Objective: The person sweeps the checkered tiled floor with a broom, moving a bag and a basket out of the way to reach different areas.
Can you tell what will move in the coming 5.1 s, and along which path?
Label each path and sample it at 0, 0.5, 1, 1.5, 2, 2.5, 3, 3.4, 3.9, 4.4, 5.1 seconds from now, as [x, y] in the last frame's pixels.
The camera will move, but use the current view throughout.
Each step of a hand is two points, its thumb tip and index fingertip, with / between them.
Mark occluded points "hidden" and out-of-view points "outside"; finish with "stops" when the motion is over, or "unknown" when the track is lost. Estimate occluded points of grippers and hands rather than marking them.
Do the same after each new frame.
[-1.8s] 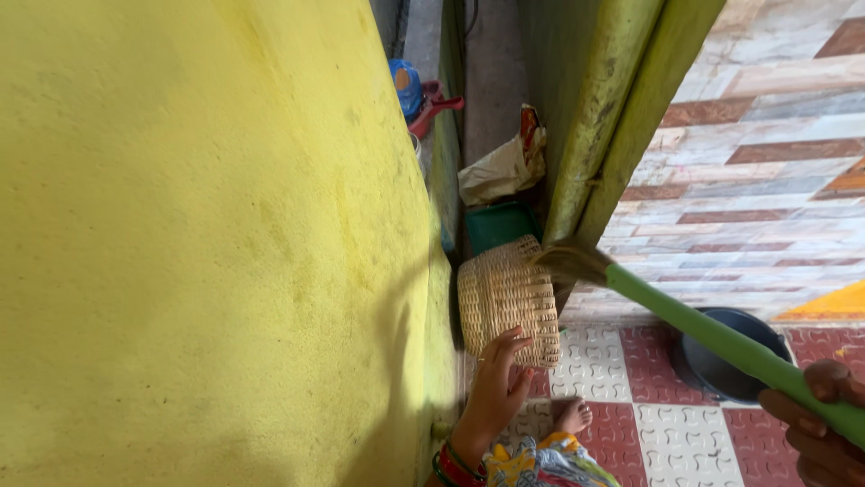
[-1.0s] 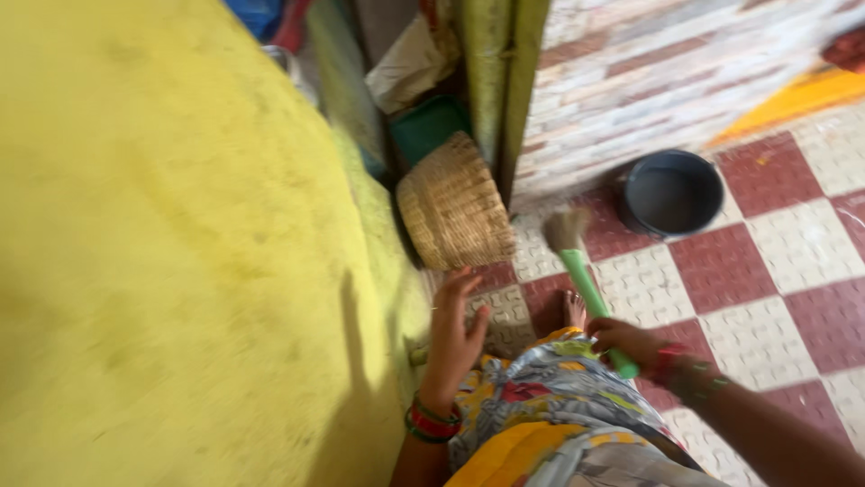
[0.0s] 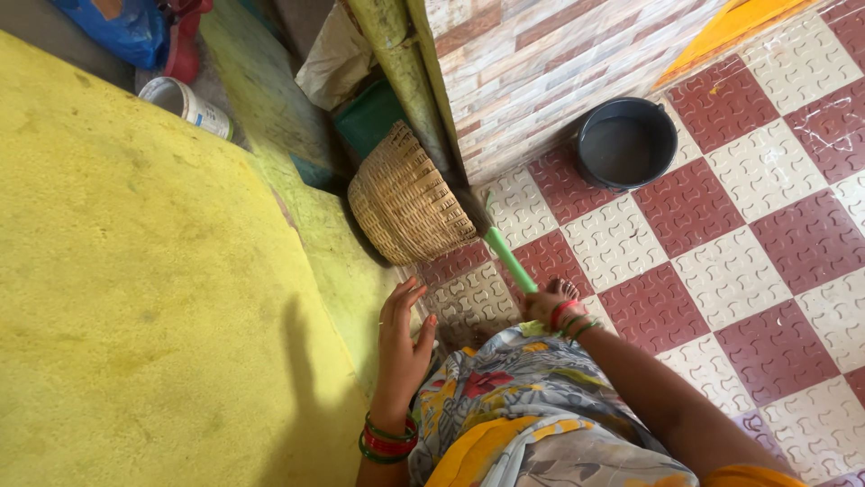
grass broom with green handle: [496, 242] [534, 206] [561, 223] [589, 248] [517, 251] [531, 266] [475, 291] [590, 257] [509, 240] [561, 220] [545, 195]
left hand: [432, 314]/[423, 287] [452, 310]/[447, 283] [460, 303]/[455, 275] [474, 293]/[471, 264] [460, 289]/[455, 262] [402, 307]/[389, 278] [367, 306]/[345, 277] [388, 305]/[372, 278] [405, 301]/[393, 275] [464, 276]/[456, 249] [535, 228]/[532, 197]
right hand: [520, 309]/[520, 308] [528, 281]/[521, 281] [535, 273]/[531, 272] [597, 310]/[598, 317] [576, 326]/[563, 322] [562, 328]/[557, 323] [549, 330]/[556, 321] [617, 344]/[608, 337] [526, 300]/[520, 299] [562, 274]/[562, 271] [596, 247]/[592, 247]

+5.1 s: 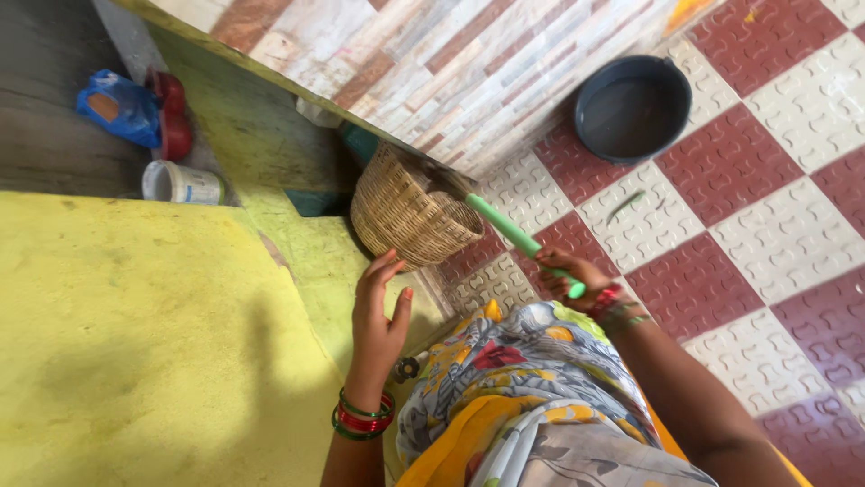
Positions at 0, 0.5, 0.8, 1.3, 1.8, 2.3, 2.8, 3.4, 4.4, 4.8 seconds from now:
grass broom with green handle: [491, 215] [522, 223] [617, 223] [617, 245] [592, 276] [597, 273] [669, 280] [717, 255] [538, 321] [547, 261]
left hand: [408, 288]/[400, 261] [441, 284]/[433, 254] [489, 259]/[489, 224] [474, 197]/[483, 163] [497, 193]/[516, 165] [513, 199]/[537, 176] [489, 180]/[512, 156] [574, 125]/[607, 98] [781, 210]/[831, 237] [719, 270]/[752, 308]
right hand: [548, 262]/[544, 262] [560, 298]/[557, 299] [613, 308]/[607, 304] [613, 323]/[618, 324] [600, 367]/[601, 359] [574, 379]/[575, 376] [600, 368]/[604, 384] [632, 333]/[631, 343] [457, 297]/[439, 302] [489, 231]/[482, 229]

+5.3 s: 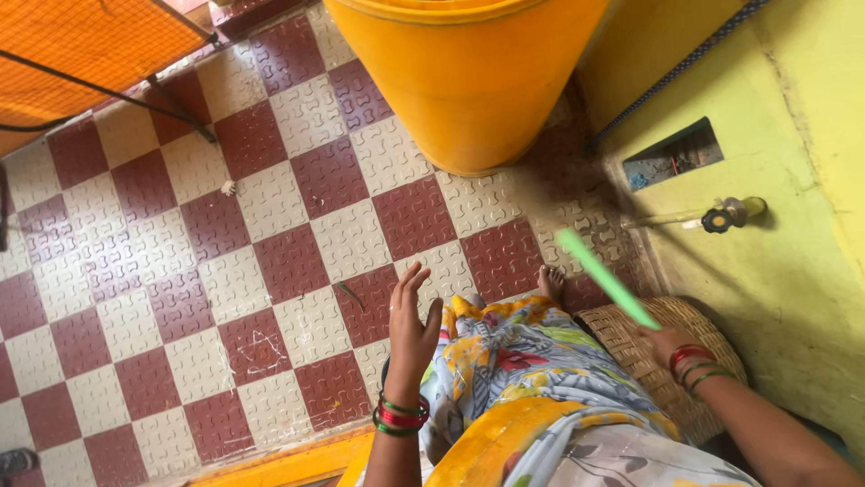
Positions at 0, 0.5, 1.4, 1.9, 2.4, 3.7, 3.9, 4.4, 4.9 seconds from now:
grass broom with green handle: [577, 249] [480, 273] [574, 198] [599, 211] [619, 228] [535, 263] [618, 249] [437, 281] [624, 230]
left hand: [437, 300]/[426, 271] [441, 311]/[426, 282] [499, 282]/[489, 251] [528, 274]/[523, 241] [546, 288]/[542, 253] [447, 314]/[436, 284] [421, 328]/[409, 298] [388, 343]/[373, 315] [436, 311]/[424, 283]
right hand: [631, 334]/[630, 328] [557, 308]/[565, 309] [594, 259]/[586, 250] [661, 286]/[653, 284] [662, 306]/[665, 313] [610, 337]/[602, 332] [596, 330]/[596, 318] [515, 320]/[537, 288] [628, 310]/[619, 302]

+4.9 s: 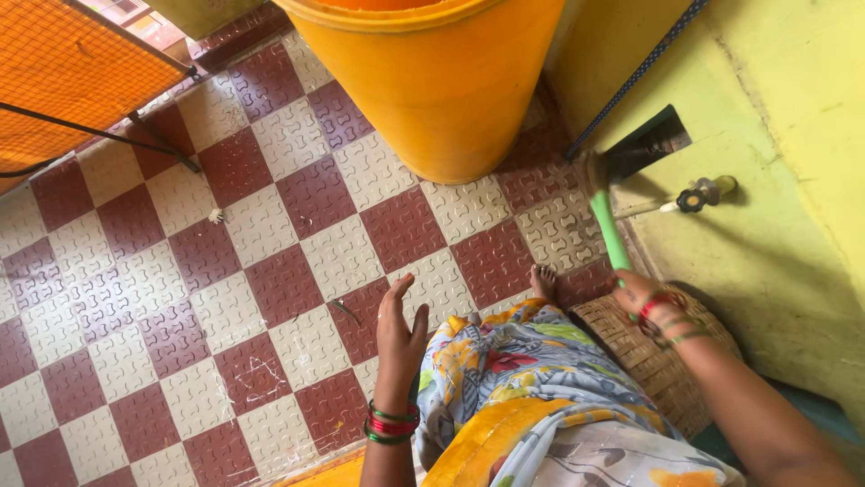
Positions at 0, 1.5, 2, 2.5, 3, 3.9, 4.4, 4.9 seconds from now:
grass broom with green handle: [604, 216] [553, 217] [573, 261] [432, 266] [389, 307] [356, 300] [376, 285] [403, 285]
left hand: [424, 306]/[409, 279] [479, 288]/[464, 260] [424, 317]/[402, 293] [362, 356]/[336, 338] [318, 392]/[288, 378] [293, 450]/[263, 451] [360, 438]/[336, 451] [410, 451]/[391, 473]
right hand: [616, 294]/[606, 287] [603, 267]/[615, 271] [611, 320]/[609, 319] [538, 307]/[525, 307] [477, 319]/[468, 323] [452, 269]/[453, 270] [404, 216]/[408, 215] [409, 218]/[410, 215]

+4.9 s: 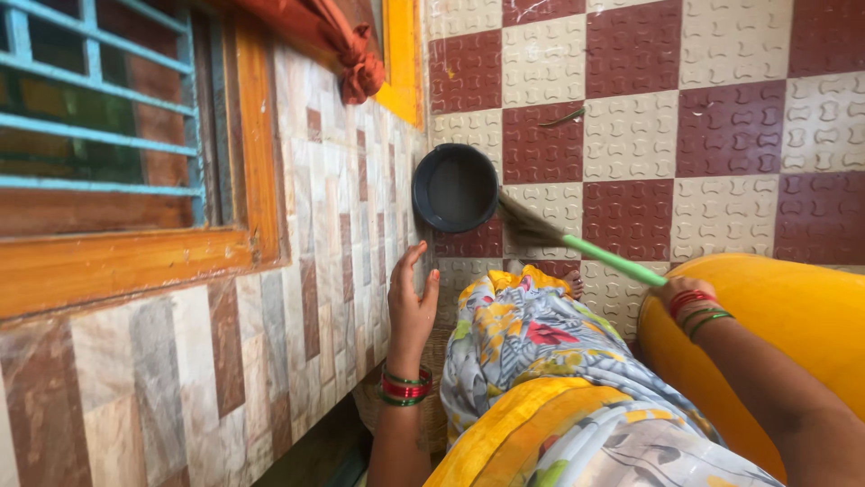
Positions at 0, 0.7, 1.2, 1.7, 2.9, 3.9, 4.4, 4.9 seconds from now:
grass broom with green handle: [574, 243] [637, 212] [557, 209] [514, 149] [489, 88] outside outside outside
left hand: [434, 272]/[421, 246] [435, 270]/[422, 245] [428, 261]/[414, 236] [398, 163]/[383, 138] [357, 78]/[342, 57] outside outside outside
right hand: [649, 292]/[651, 289] [701, 263]/[713, 264] [641, 254]/[636, 249] [597, 185]/[606, 183] [569, 97]/[574, 95] outside outside outside

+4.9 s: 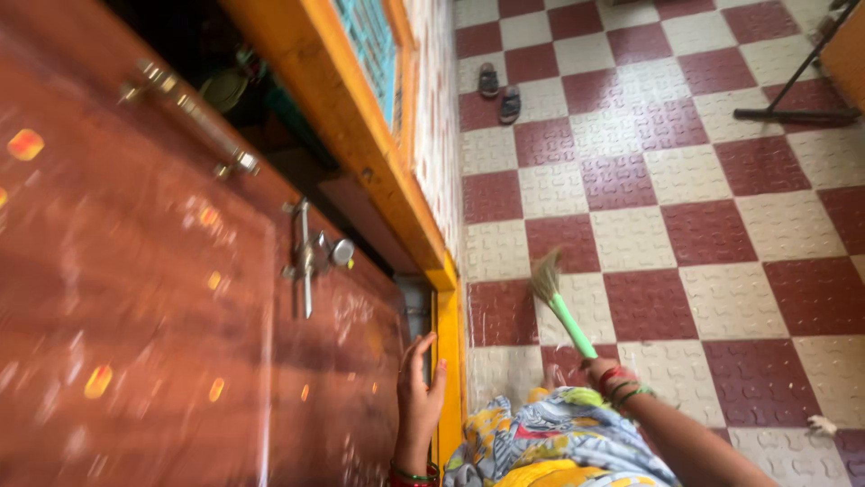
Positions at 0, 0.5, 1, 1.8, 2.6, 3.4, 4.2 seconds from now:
grass broom with green handle: [560, 308] [556, 222] [575, 93] [594, 7] outside outside outside
left hand: [441, 361]/[431, 337] [504, 173]/[504, 151] [525, 89]/[523, 74] outside outside outside outside
right hand: [574, 363]/[581, 370] [603, 254]/[600, 256] [583, 129]/[581, 126] [608, 39]/[609, 38] outside outside outside

